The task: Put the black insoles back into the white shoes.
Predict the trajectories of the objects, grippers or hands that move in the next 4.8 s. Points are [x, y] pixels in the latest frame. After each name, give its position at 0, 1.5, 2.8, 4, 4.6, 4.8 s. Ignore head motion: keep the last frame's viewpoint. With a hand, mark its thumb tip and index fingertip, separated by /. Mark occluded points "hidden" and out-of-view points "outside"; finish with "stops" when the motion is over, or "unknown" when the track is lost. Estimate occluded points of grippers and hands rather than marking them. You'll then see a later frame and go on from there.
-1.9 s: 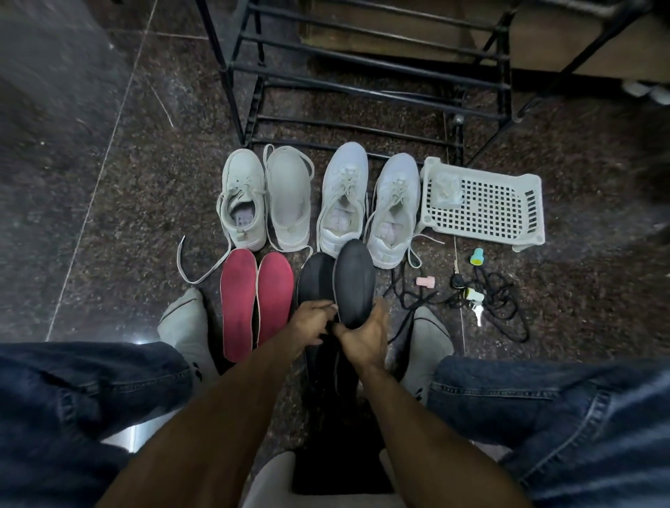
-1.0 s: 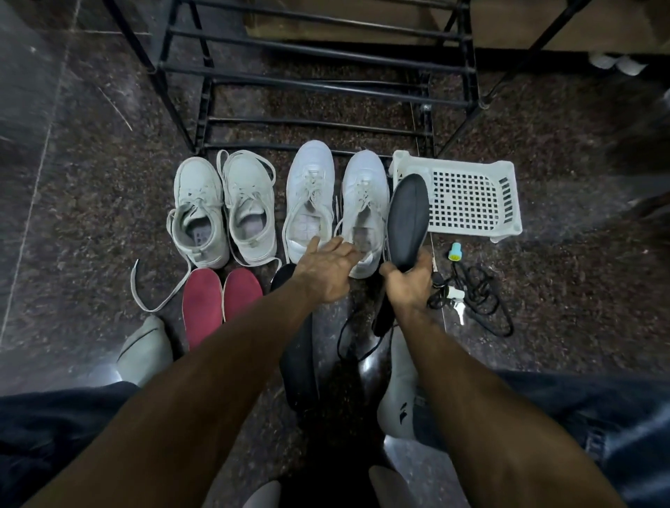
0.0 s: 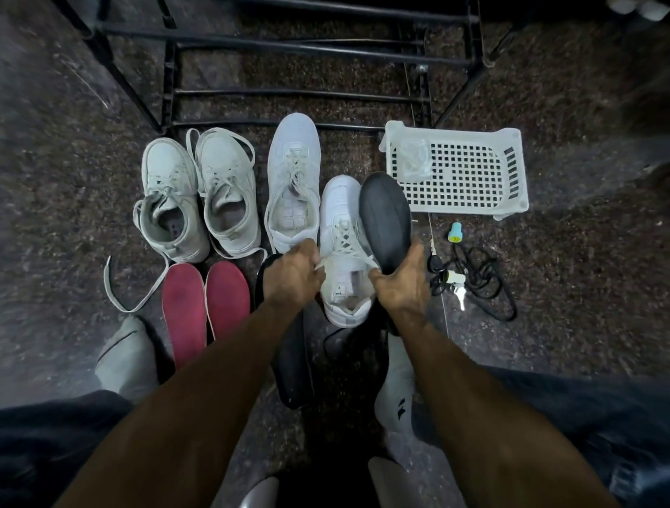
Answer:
black insole: [387, 246] [387, 304] [349, 302] [350, 278] stops
left hand: [321, 267]/[313, 261] [352, 244]/[352, 246] [349, 249]/[351, 251] stops
right hand: [371, 269]/[411, 241] [371, 309]/[403, 298] [339, 319]/[368, 310] [339, 283]/[363, 269] [341, 300]/[353, 307] [322, 303]/[351, 307]

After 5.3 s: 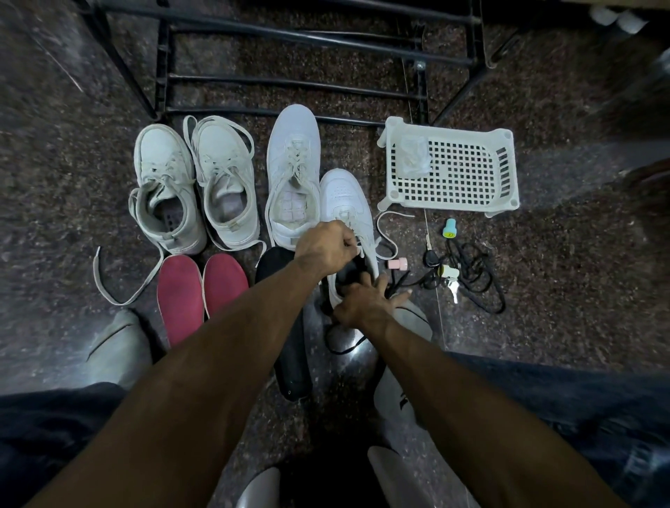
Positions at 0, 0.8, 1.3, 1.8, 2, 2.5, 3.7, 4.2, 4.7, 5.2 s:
white sneaker: [353, 234] [353, 187] stops
white sneaker: [293, 178] [293, 178] [293, 178] [293, 178] [292, 172] [287, 253] [293, 249] [292, 248] [289, 256] [289, 256]
black insole: [351, 273] [358, 215] stops
black insole: [290, 329] [290, 329] [291, 313] [317, 289] [326, 280] [352, 266] [332, 244] [336, 244] [334, 274] [322, 336]
left hand: [353, 246]/[356, 247] [263, 272]/[267, 265] [270, 280]/[270, 279] [285, 235]/[283, 227] [294, 225]/[296, 217] [291, 289]/[295, 295] [282, 277]/[283, 259] [292, 264]/[287, 268] [292, 249]/[290, 251] [294, 250]/[294, 250]
right hand: [340, 307]/[347, 296] [348, 240]/[357, 231] [276, 341]/[314, 296] [311, 320]/[335, 285] [322, 310]/[344, 282] [333, 300]/[359, 282] [316, 270]/[344, 248] [321, 268]/[347, 249] [326, 293]/[354, 272] [317, 352]/[341, 345]

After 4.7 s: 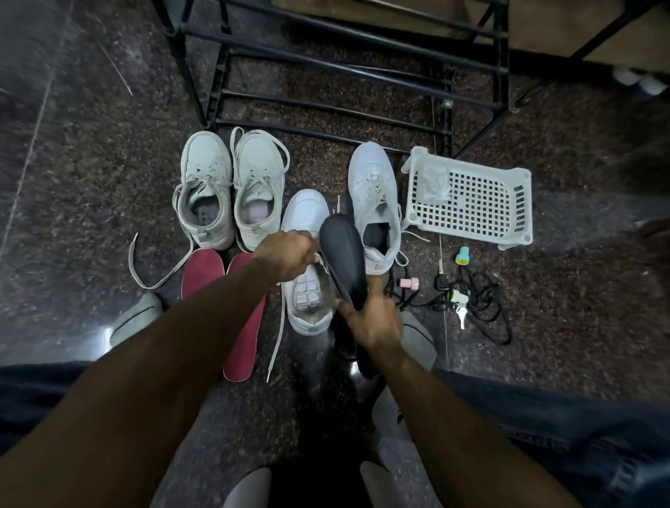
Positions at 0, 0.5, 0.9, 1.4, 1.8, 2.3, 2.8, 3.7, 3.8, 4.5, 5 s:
black insole: [349, 283] [333, 338] [318, 309] [322, 308] [315, 301] [314, 288] [314, 293] stops
left hand: [313, 255]/[310, 257] [314, 256]/[313, 257] [312, 259]/[313, 262] [313, 259]/[315, 262] [316, 260]/[316, 262] [315, 261]/[315, 263] [316, 260]/[316, 262] [317, 261]/[317, 265] [317, 261]/[316, 265] [315, 261]/[316, 266] [317, 269]/[319, 266]
right hand: [340, 299]/[367, 283] [326, 353]/[348, 350] [311, 317]/[335, 301] [323, 312]/[337, 301] [300, 317]/[337, 291] [297, 296]/[328, 286] [324, 292]/[327, 295] [317, 307]/[323, 304] [317, 309]/[321, 302] [296, 311]/[310, 304] [305, 326]/[314, 318]

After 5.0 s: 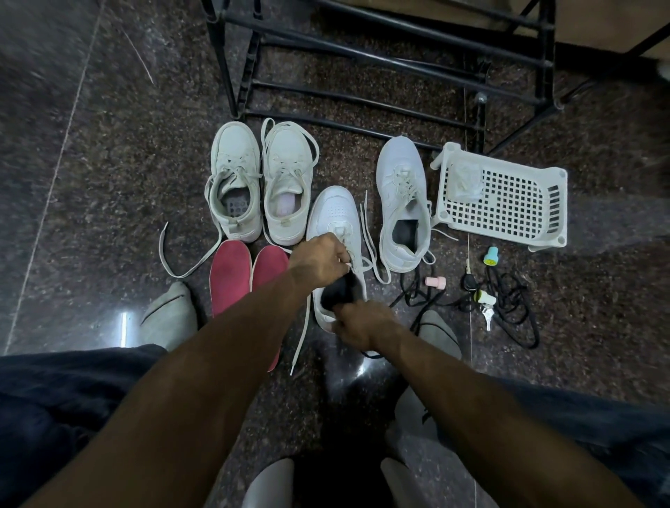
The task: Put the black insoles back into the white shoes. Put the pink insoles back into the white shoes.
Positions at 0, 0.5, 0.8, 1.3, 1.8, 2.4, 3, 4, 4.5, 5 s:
white sneaker: [336, 258] [353, 197] stops
off-white sneaker: [287, 183] [287, 183] [287, 183] [287, 183] [287, 183] [296, 260] [295, 263] [300, 265] [299, 266] [306, 272]
black insole: [338, 292] [356, 220] stops
pink insole: [270, 306] [270, 306] [270, 306] [267, 306] [292, 301] [330, 269] [337, 286] [339, 296] [355, 314] [351, 318]
left hand: [345, 265]/[347, 262] [291, 230]/[296, 213] [252, 230]/[253, 210] [243, 243]/[246, 227] [255, 233]/[263, 204] [320, 282]/[323, 285] [314, 291]/[317, 277] [302, 278]/[303, 268] [302, 273]/[299, 277] [315, 274]/[313, 275]
right hand: [333, 321]/[340, 313] [355, 246]/[361, 241] [326, 270]/[329, 267] [242, 338]/[289, 295] [280, 325]/[308, 292] [328, 297]/[337, 277] [311, 305]/[343, 280] [322, 308]/[340, 293] [347, 323]/[361, 304] [350, 322]/[365, 308]

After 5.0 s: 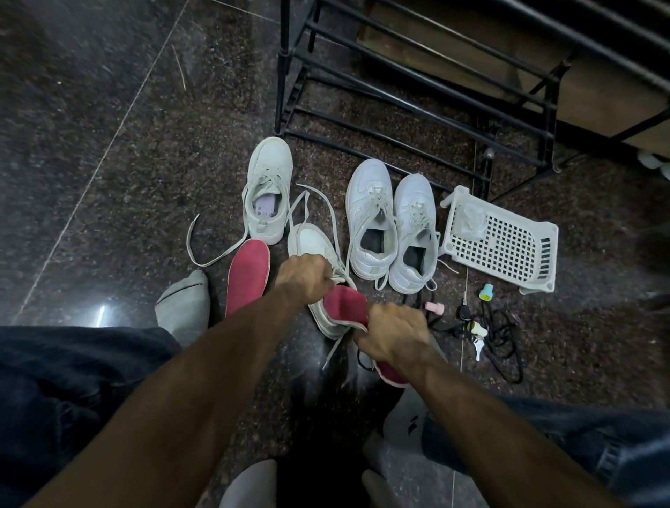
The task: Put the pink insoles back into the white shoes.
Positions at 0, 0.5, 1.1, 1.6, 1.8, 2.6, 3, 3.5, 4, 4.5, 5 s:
pink insole: [361, 323] [403, 289] [358, 271] [358, 276] [358, 276] [387, 309] [363, 317] [343, 318] [338, 315] [334, 307] [334, 299]
left hand: [331, 280]/[329, 281] [328, 288]/[324, 269] [323, 290]/[316, 277] [327, 299]/[322, 284] [326, 298]/[322, 280] [326, 280]/[317, 287] [323, 283]/[319, 291] [323, 283]/[315, 289] [329, 285]/[316, 292] [329, 286]/[328, 291] [325, 287]/[322, 293]
right hand: [360, 326]/[374, 316] [392, 307]/[405, 284] [351, 286]/[368, 267] [354, 292]/[368, 268] [353, 292]/[367, 269] [383, 321]/[389, 295] [361, 326]/[373, 311] [333, 295]/[347, 292] [339, 302]/[349, 303] [320, 327]/[349, 300] [325, 304]/[339, 292]

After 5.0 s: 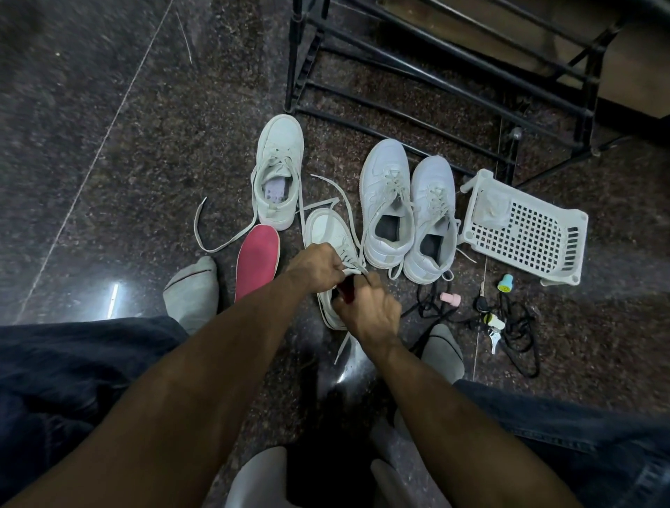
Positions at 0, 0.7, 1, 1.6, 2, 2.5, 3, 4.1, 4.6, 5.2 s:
off-white sneaker: [335, 267] [335, 268] [334, 267] [337, 267] [338, 269] [337, 236] [342, 184] stops
off-white sneaker: [277, 173] [277, 173] [277, 173] [277, 173] [277, 173] [277, 173] [277, 173] [293, 220] [298, 233] [304, 243]
pink insole: [347, 289] [349, 289] [345, 287] [344, 294] [344, 293] [336, 259] [348, 204] stops
pink insole: [256, 266] [256, 266] [256, 266] [256, 266] [256, 266] [256, 266] [258, 276] [331, 327] [337, 328] [366, 308]
left hand: [337, 277]/[334, 283] [339, 276]/[337, 281] [338, 278]/[335, 281] [338, 279]/[336, 282] [338, 279]/[336, 282] [295, 242]/[297, 241] [258, 227]/[251, 213] [298, 263]/[299, 264] [291, 253]/[296, 234] [302, 241]/[303, 239]
right hand: [337, 295]/[352, 282] [344, 302]/[353, 301] [341, 301]/[344, 296] [337, 324]/[351, 311] [331, 325]/[345, 306] [328, 281]/[331, 276] [352, 223]/[352, 212] [325, 344]/[349, 320] [327, 361]/[352, 313] [355, 321]/[375, 305]

